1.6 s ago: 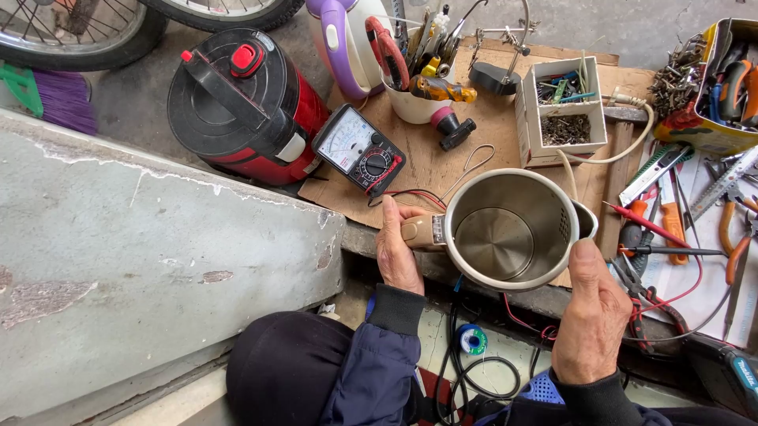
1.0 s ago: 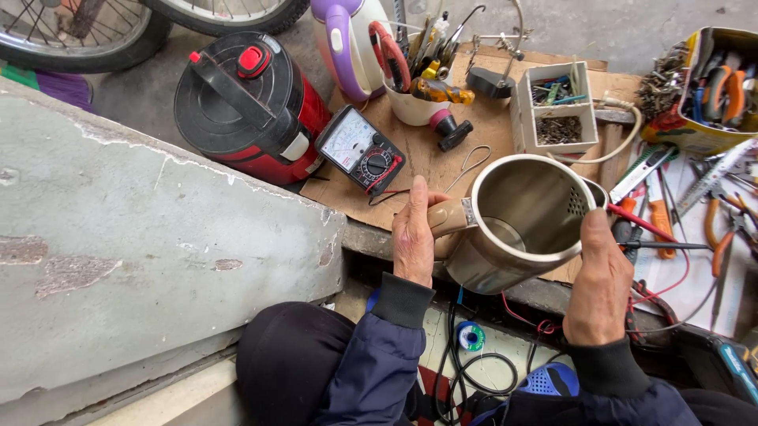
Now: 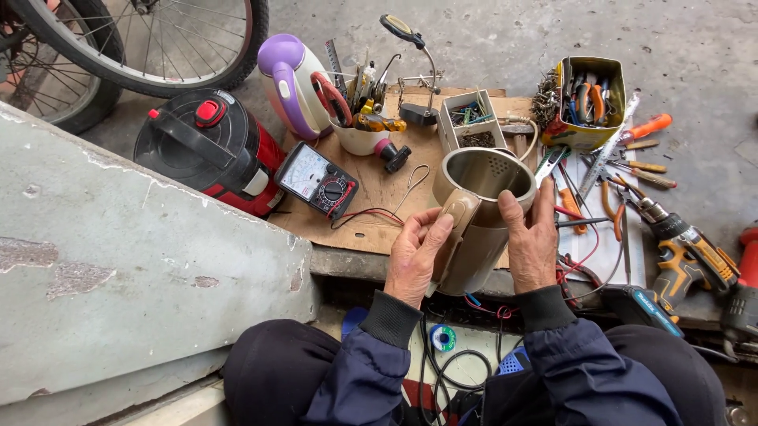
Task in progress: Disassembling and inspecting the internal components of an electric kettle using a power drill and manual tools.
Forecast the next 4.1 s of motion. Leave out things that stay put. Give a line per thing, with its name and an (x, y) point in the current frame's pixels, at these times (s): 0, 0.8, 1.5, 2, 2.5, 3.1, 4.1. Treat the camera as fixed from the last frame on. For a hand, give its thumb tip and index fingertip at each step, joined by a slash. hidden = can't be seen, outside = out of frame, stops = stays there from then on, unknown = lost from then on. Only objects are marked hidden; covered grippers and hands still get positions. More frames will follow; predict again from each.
beige steel electric kettle: (476, 215) (474, 219) (474, 222) (475, 226) (474, 222) (466, 217) (462, 224)
left hand: (447, 221)/(443, 211) (437, 216)/(441, 211) (449, 226)/(451, 232) (446, 234)/(453, 235) (444, 247)/(451, 237) (446, 296)/(449, 275) (456, 309)/(456, 286)
right hand: (501, 192)/(550, 176) (493, 196)/(539, 178) (491, 198)/(533, 179) (489, 200)/(531, 181) (491, 202)/(532, 183) (493, 242)/(513, 205) (491, 254)/(508, 210)

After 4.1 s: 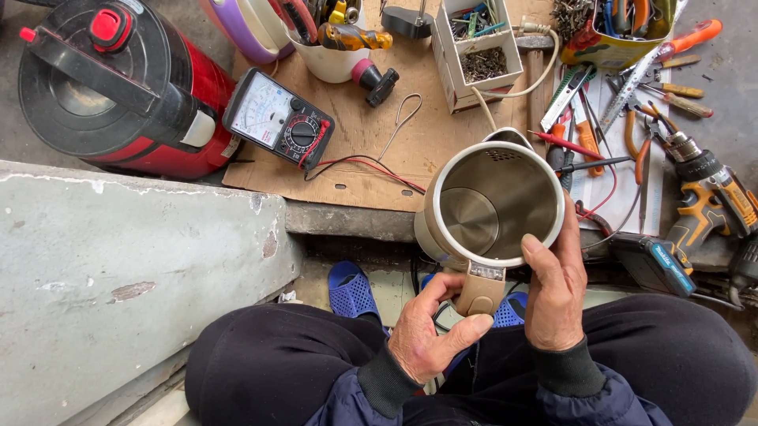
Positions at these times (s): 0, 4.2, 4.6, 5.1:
beige steel electric kettle: (491, 207) (442, 175) stops
yellow tool tin with screws stuck on its side: (616, 26) (601, 85) (597, 115) (597, 120)
left hand: (484, 326)/(477, 287) (508, 286)/(513, 295) (587, 264)/(589, 234) (597, 155)/(578, 127)
right hand: (530, 251)/(554, 189) (601, 120)/(595, 122) (615, 148)/(605, 151) (621, 158)/(612, 159)

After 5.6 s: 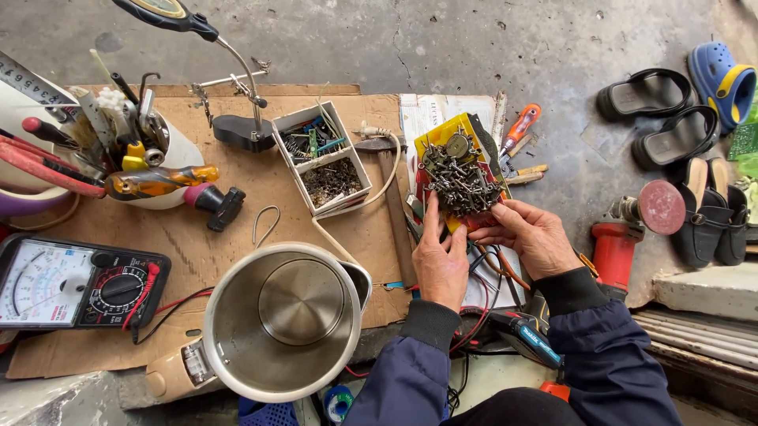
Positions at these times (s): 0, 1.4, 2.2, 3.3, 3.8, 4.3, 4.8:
yellow tool tin with screws stuck on its side: (459, 175) (461, 175) (459, 173) (475, 183) stops
left hand: (464, 228)/(431, 190) (461, 227)/(431, 191) (471, 223)/(438, 198) (457, 233)/(443, 202) (464, 235)/(457, 216) (469, 228)/(448, 201) (468, 213)/(439, 181)
right hand: (498, 207)/(488, 206) (489, 211)/(488, 209) (490, 211)/(485, 206) (514, 220)/(504, 222) stops

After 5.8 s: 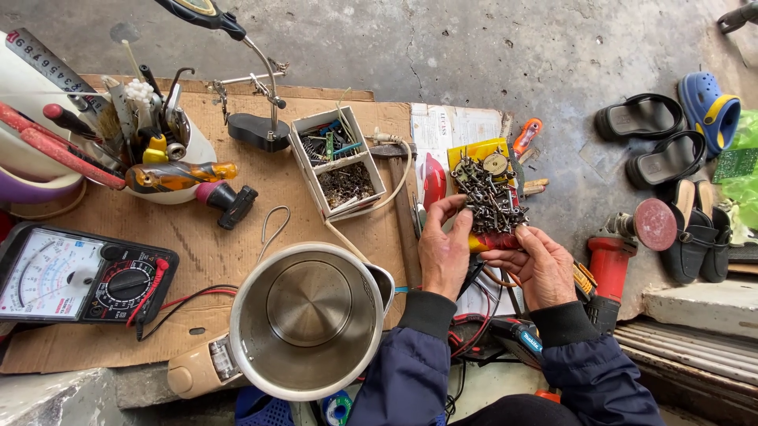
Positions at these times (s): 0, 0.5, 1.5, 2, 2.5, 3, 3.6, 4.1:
left hand: (469, 211)/(462, 195) (471, 206)/(466, 200) (463, 198)/(465, 192) (470, 202)/(454, 189) (497, 187)/(448, 180) (481, 196)/(458, 183) (483, 195)/(453, 181) (481, 212)/(458, 180)

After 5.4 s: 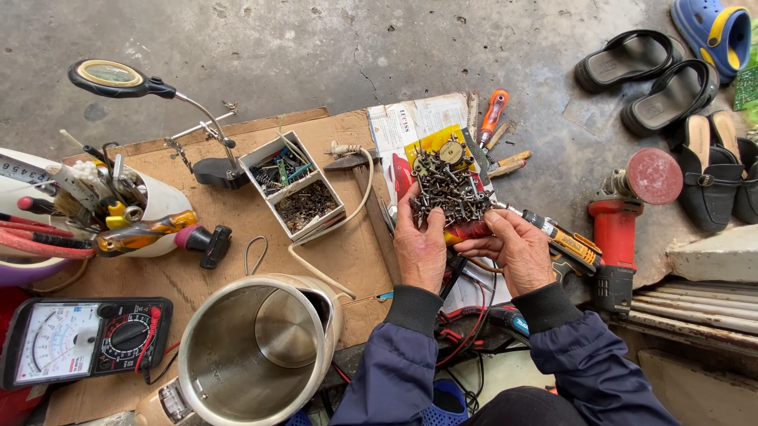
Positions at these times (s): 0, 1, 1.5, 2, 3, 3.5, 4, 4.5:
left hand: (441, 210)/(418, 183) (429, 188)/(420, 182) (436, 189)/(417, 179) (435, 203)/(420, 183) (459, 201)/(422, 183) (463, 206)/(409, 175) (461, 174)/(409, 151) (447, 178)/(420, 149)

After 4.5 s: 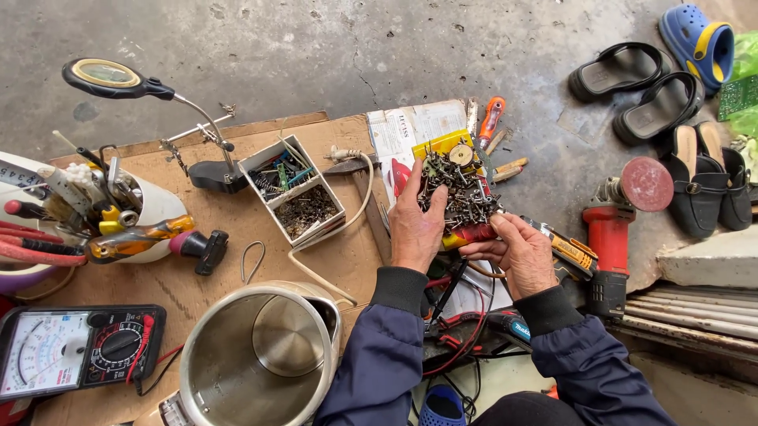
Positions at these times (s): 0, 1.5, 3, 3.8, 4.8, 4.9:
left hand: (446, 187)/(418, 157) (453, 184)/(419, 155) (456, 191)/(420, 157) (451, 192)/(419, 159) (468, 162)/(445, 144) (463, 163)/(440, 146)
right hand: (499, 220)/(489, 220) (494, 220)/(485, 222) (498, 221)/(490, 222) (495, 221)/(486, 222) (485, 222)/(475, 223) (485, 220)/(474, 222)

